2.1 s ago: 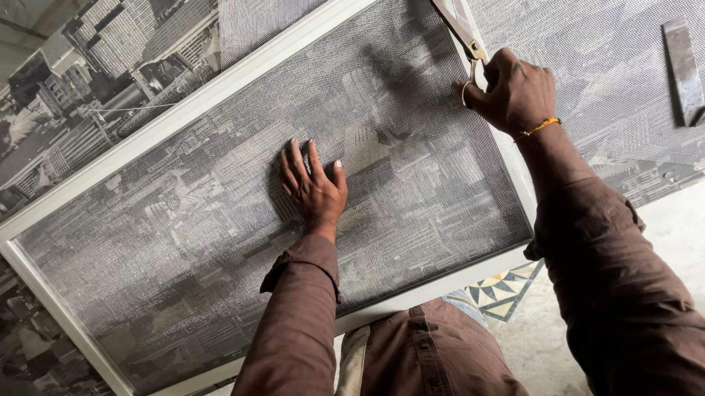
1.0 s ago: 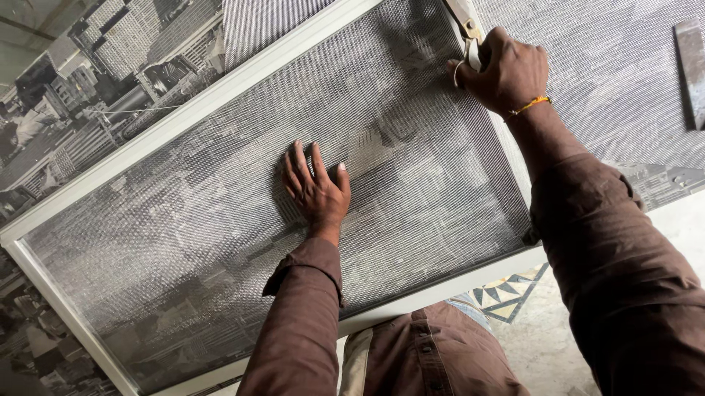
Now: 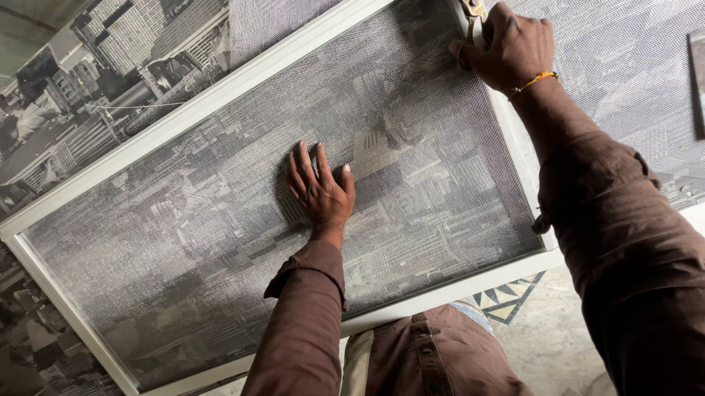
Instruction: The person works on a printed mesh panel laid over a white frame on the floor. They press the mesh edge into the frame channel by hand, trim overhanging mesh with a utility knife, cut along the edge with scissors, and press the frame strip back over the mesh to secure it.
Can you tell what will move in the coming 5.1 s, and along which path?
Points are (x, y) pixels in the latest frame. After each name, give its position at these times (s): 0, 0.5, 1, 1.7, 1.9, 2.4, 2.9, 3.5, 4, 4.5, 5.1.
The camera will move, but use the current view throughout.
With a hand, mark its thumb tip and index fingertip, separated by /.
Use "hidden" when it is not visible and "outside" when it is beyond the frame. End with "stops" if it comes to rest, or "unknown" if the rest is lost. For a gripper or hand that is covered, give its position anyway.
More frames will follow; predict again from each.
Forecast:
large brass-handled scissors: (474, 9) (472, 4) (480, 2) outside outside outside outside stops
white frame with mesh screen: (284, 202) (284, 202) (284, 202) (284, 202) (284, 202) (255, 253) (274, 279) (305, 298) (327, 319) (313, 359) outside
left hand: (344, 165)/(318, 143) (344, 165)/(318, 143) (344, 165)/(318, 143) (346, 166)/(317, 144) (348, 164)/(320, 141) (402, 250)/(371, 236) (430, 294)/(429, 282) (459, 319)/(459, 291) outside/(468, 388) outside outside
right hand: (453, 46)/(492, 36) (449, 42)/(489, 24) (463, 31)/(496, 26) outside outside outside (586, 210)/(574, 191) (558, 275)/(538, 269) (474, 160)/(457, 141) (409, 211)/(423, 175) (408, 262)/(387, 241)

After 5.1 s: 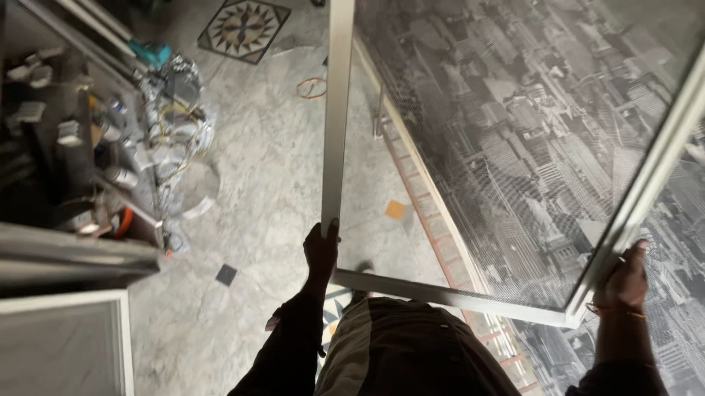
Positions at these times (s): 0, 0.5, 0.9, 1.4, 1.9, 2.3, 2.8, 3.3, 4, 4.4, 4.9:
white frame with mesh screen: (490, 110) (499, 80) (525, 73) (561, 100) (561, 149) (501, 135) (462, 116) (479, 99) (488, 111) (501, 137) (484, 148)
left hand: (334, 221)/(334, 233) (320, 133)/(331, 140) (332, 116)/(341, 129) (352, 139)/(360, 147) (364, 164)/(360, 184) (355, 177)/(344, 198) (348, 181)/(342, 202) (381, 201)/(377, 202) (401, 216)/(380, 211) (539, 248)/(545, 228) (569, 257)/(572, 246)
right hand: (648, 239)/(608, 234) (646, 281)/(601, 261) (658, 289)/(631, 274) (639, 328)/(611, 317) (593, 327)/(558, 330) (530, 292)/(537, 301) (524, 249)/(548, 246) (568, 196)/(587, 191) (624, 227)/(622, 218) (604, 254)/(602, 247) (585, 255)/(583, 254)

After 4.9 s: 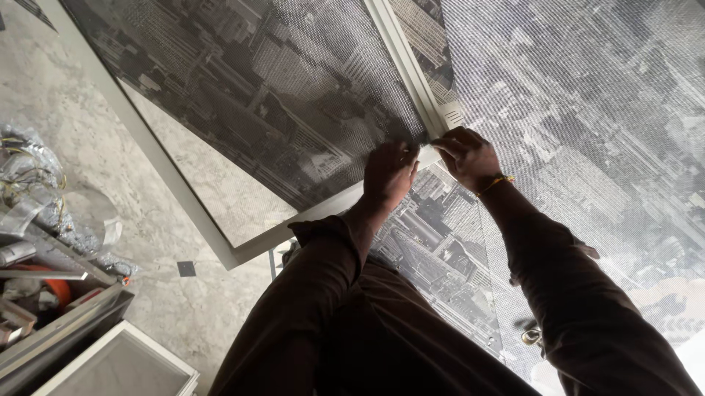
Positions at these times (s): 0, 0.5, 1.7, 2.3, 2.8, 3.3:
white frame with mesh screen: (242, 82) (245, 77) (238, 56) (237, 35) (233, 40) (228, 29)
left hand: (417, 161)/(415, 146) (423, 150)/(422, 142) (407, 160)/(404, 147) (410, 156)/(410, 151) (388, 165)/(390, 159) (376, 171)/(379, 163)
right hand: (434, 148)/(434, 145) (430, 146)/(430, 141) (415, 164)/(409, 174) stops

